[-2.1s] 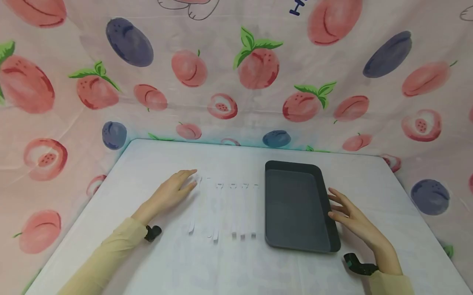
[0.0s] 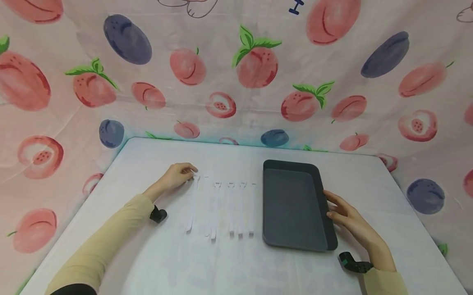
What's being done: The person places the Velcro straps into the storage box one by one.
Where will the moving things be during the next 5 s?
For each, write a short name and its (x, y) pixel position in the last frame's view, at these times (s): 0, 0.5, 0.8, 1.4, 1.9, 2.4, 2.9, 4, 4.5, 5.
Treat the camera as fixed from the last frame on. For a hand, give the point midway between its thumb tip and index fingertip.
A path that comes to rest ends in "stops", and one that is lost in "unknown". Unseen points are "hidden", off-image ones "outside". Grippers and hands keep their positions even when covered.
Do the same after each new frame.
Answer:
white Velcro strap: (193, 202) (194, 202) (193, 203) (193, 202) (194, 201) (195, 202) (194, 204) (197, 211) (210, 210) (225, 209)
left hand: (197, 173) (197, 172) (197, 171) (196, 170) (197, 170) (199, 172) (199, 172) (204, 170) (217, 168) (235, 166)

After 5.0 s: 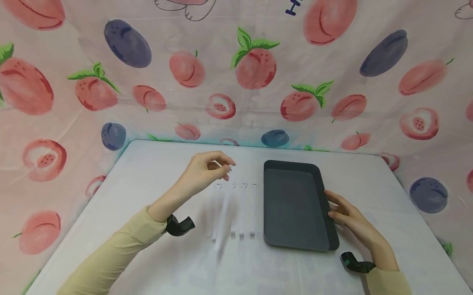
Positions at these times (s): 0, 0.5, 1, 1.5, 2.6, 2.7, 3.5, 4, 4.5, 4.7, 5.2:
white Velcro strap: (224, 209) (243, 206) (262, 207) (281, 205) (311, 203) (311, 203) (316, 203) stops
left hand: (234, 166) (253, 164) (273, 167) (294, 165) (317, 161) (318, 161) (315, 164) (312, 166) (309, 169) stops

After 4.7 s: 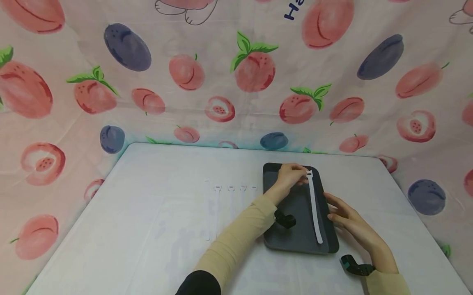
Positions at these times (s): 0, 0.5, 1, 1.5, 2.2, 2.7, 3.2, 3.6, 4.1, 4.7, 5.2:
left hand: (308, 172) (307, 174) (308, 179) (309, 181) (309, 182) (309, 181) (310, 180) (310, 180) (306, 183) (292, 182) (274, 177)

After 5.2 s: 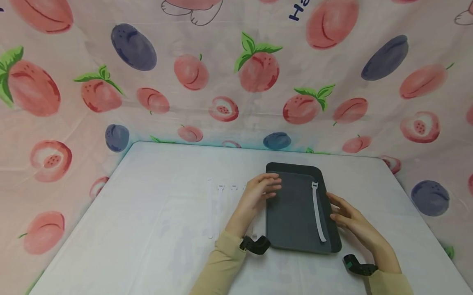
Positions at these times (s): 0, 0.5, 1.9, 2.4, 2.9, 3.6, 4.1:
left hand: (277, 177) (255, 169) (206, 171) (205, 174) (206, 173) (209, 174) (211, 176)

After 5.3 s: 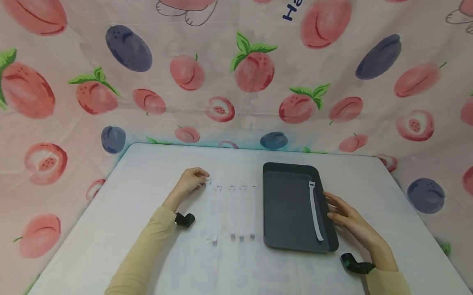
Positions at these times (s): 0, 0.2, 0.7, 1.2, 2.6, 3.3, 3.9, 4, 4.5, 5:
white Velcro strap: (206, 208) (206, 207) (207, 207) (207, 207) (207, 210) (208, 209) (210, 208) (211, 208) (213, 206) (222, 206)
left hand: (209, 177) (209, 177) (207, 177) (209, 179) (208, 184) (210, 178) (215, 178) (216, 177) (220, 174) (234, 172)

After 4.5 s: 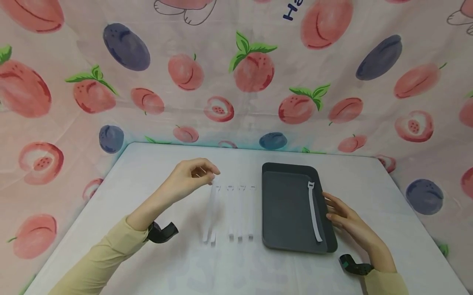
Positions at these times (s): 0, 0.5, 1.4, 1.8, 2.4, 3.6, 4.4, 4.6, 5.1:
white Velcro strap: (211, 207) (221, 207) (265, 207) (282, 214) (303, 208) (304, 202) (304, 209) stops
left hand: (219, 175) (232, 173) (279, 171) (300, 174) (320, 168) (309, 166) (307, 173) stops

